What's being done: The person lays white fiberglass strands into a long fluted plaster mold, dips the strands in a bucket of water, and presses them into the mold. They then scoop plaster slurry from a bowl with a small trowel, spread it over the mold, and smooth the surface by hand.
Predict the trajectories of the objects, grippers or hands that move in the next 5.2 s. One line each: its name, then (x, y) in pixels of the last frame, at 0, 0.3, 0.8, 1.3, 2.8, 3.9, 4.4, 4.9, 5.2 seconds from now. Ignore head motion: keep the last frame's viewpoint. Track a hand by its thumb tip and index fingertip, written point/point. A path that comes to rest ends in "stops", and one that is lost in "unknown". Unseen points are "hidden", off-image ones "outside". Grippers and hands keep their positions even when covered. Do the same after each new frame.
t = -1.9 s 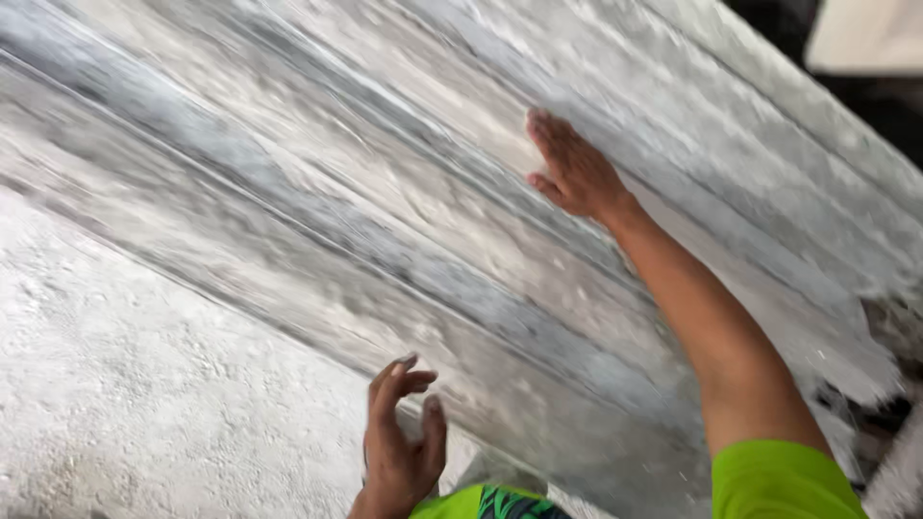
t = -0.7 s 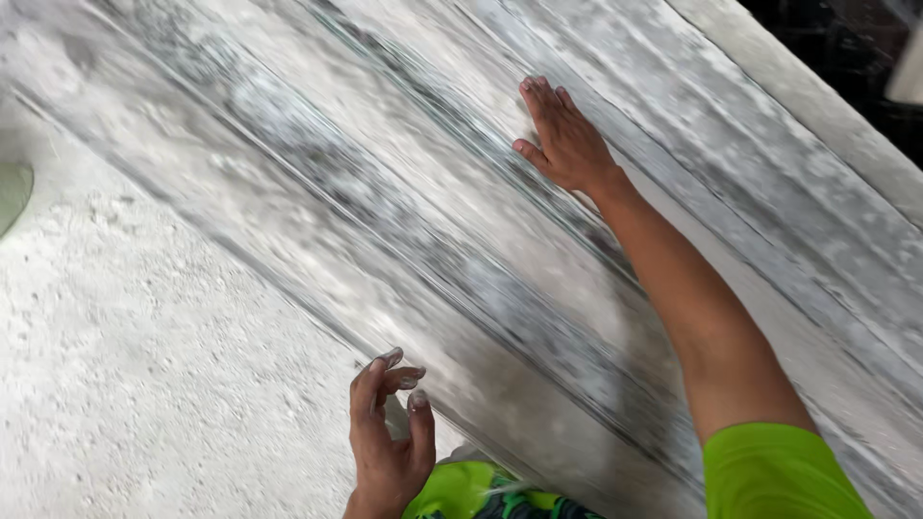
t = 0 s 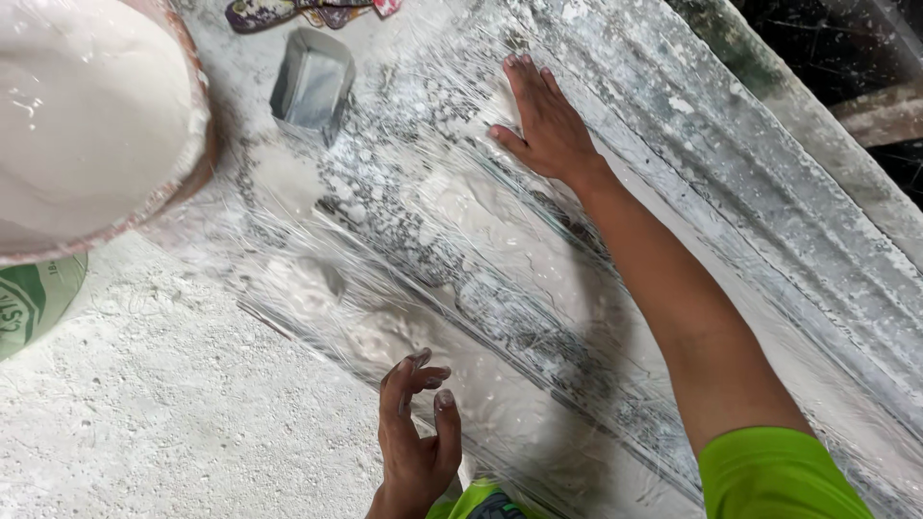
left hand: (444, 396)/(406, 362) (425, 374)/(384, 337) (438, 358)/(393, 316) (468, 352)/(430, 308) (483, 399)/(460, 357) outside outside outside outside
right hand: (490, 128)/(510, 61) (484, 82)/(503, 23) (504, 126)/(507, 77) (523, 237)/(524, 178) (490, 240)/(485, 190) (741, 449)/(729, 399) (855, 515)/(845, 472) outside outside

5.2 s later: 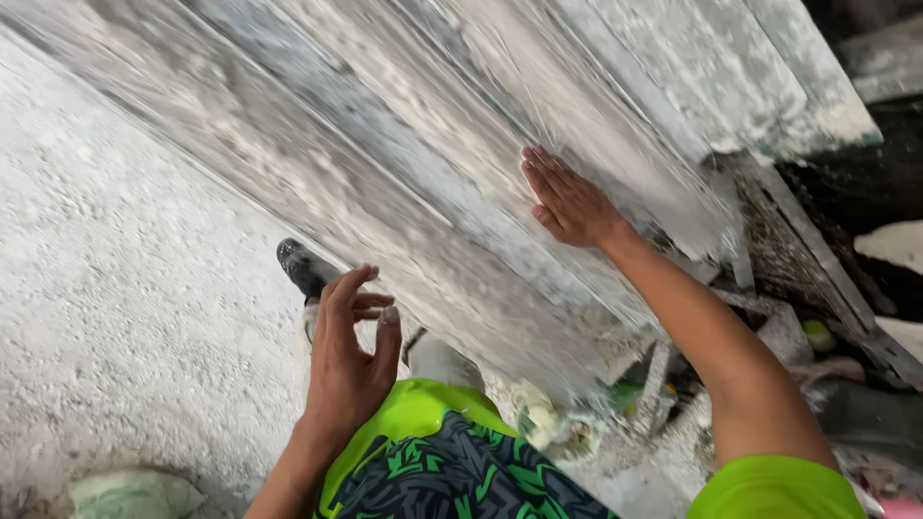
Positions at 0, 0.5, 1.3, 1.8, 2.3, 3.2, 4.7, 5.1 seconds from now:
left hand: (392, 315)/(367, 268) (470, 350)/(454, 307) (437, 394)/(412, 357) (452, 374)/(424, 336) (373, 321)/(333, 284) outside outside outside
right hand: (536, 206)/(528, 162) (610, 294)/(614, 252) (493, 199)/(492, 152) (564, 248)/(566, 215) (416, 110)/(414, 49) outside outside outside

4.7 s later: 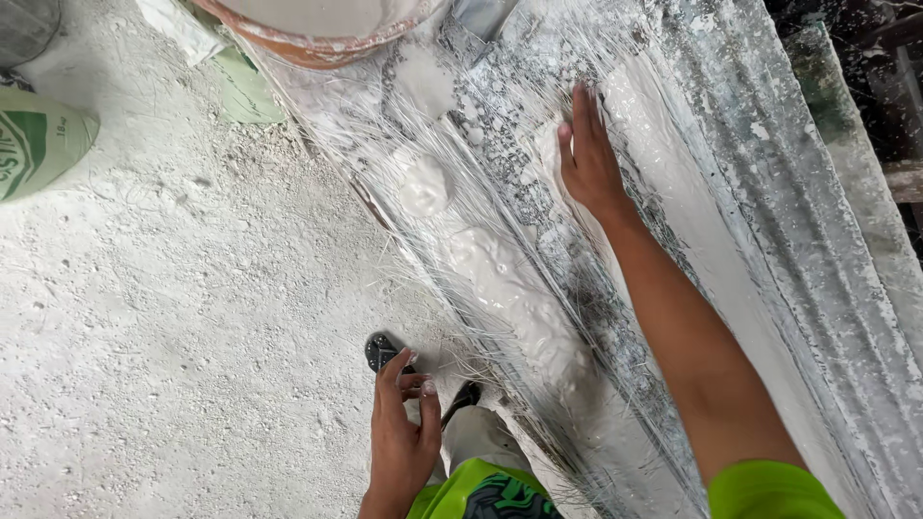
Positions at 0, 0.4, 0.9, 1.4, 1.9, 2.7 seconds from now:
left hand: (429, 389)/(409, 351) (433, 374)/(417, 334) (431, 367)/(411, 331) (415, 362)/(393, 328) (419, 359)/(398, 323) (399, 360)/(373, 320)
right hand: (557, 128)/(576, 85) (537, 137)/(546, 93) (528, 128)/(546, 77) (612, 44)/(588, 85) (537, 133)/(560, 98) (413, 200)/(427, 144)

